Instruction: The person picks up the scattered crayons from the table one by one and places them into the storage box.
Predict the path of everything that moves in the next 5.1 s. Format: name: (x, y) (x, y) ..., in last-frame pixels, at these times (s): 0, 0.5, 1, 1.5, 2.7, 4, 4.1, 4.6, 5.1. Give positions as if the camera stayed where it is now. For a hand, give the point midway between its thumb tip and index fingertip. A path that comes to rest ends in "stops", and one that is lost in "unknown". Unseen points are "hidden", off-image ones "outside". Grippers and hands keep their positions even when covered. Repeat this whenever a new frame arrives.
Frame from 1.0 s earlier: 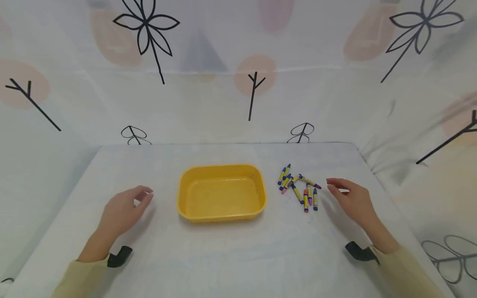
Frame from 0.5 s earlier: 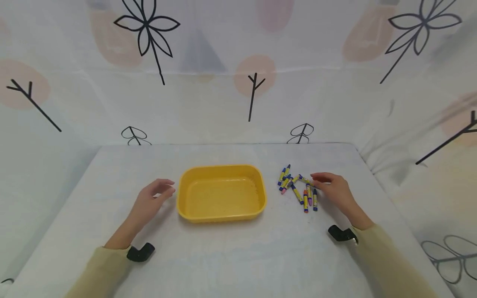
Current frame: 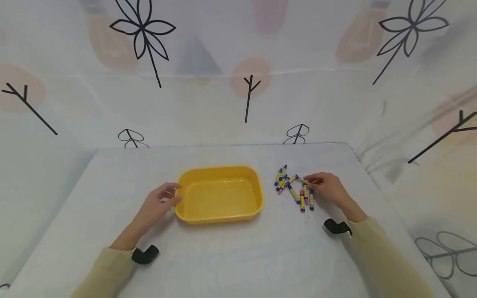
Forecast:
maroon crayon in yellow wrapper: (306, 182) (305, 181) (305, 177) (279, 169) (211, 183) (213, 194) stops
right hand: (314, 183) (314, 183) (312, 178) (285, 171) (216, 185) (228, 169) (240, 165) (308, 184) (320, 210)

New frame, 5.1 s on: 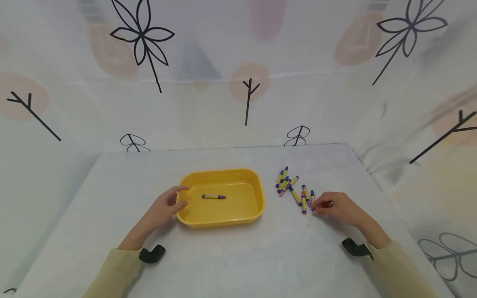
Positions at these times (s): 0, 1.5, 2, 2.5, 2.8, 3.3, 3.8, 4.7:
blue crayon in yellow wrapper: (313, 200) (273, 176) (236, 172) (213, 177) (213, 188) (215, 194) stops
right hand: (321, 212) (283, 180) (245, 175) (221, 181) (222, 191) (223, 191) (236, 179) (310, 188)

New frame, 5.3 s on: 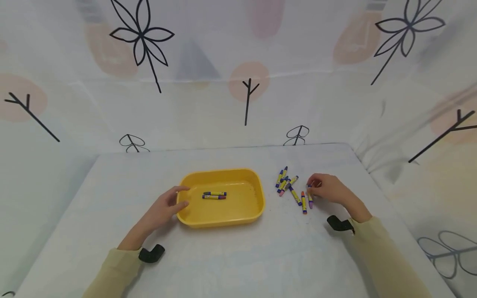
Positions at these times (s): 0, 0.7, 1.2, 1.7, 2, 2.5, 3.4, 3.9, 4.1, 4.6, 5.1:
light purple crayon in yellow wrapper: (309, 196) (302, 185) (270, 181) (229, 170) (218, 174) (214, 181) (218, 189) stops
right hand: (314, 190) (314, 182) (284, 180) (243, 170) (230, 173) (225, 181) (224, 184) (247, 171) (271, 174) (309, 197) (313, 203)

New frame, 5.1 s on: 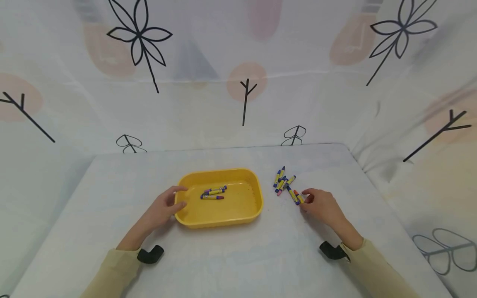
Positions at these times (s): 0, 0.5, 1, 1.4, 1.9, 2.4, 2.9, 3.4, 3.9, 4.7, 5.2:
orange crayon in yellow wrapper: (301, 199) (306, 192) (292, 180) (262, 173) (224, 166) (212, 167) (209, 193) (213, 200) stops
right hand: (310, 202) (314, 196) (301, 183) (270, 176) (233, 167) (220, 170) (218, 193) (222, 200) (221, 198) (273, 171) (296, 191)

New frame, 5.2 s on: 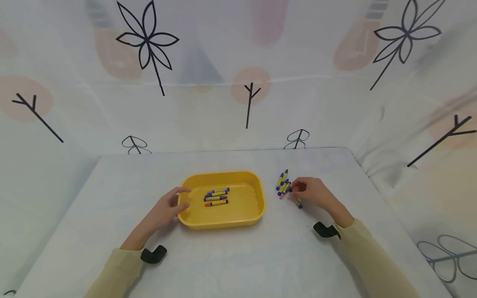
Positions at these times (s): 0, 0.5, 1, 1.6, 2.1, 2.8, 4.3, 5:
dark violet crayon in yellow wrapper: (296, 198) (298, 197) (301, 197) (291, 192) (277, 184) (239, 170) (218, 201) hidden
right hand: (299, 193) (302, 195) (305, 196) (295, 189) (283, 182) (246, 172) (226, 200) (225, 190)

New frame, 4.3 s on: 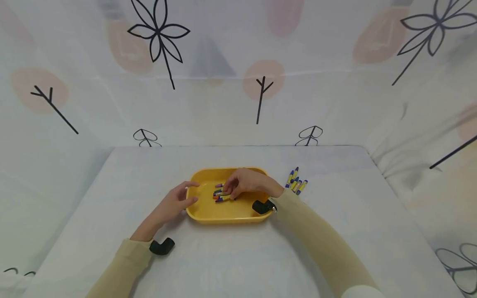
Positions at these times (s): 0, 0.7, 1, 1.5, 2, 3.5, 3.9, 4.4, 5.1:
gray crayon in yellow wrapper: (302, 187) (302, 187) (302, 187) (302, 187) (302, 193) (233, 166) (221, 177) (223, 200) (225, 215)
right hand: (234, 197) (234, 186) (255, 174) (305, 179) (313, 192) (242, 169) (231, 181) (234, 200) (253, 174)

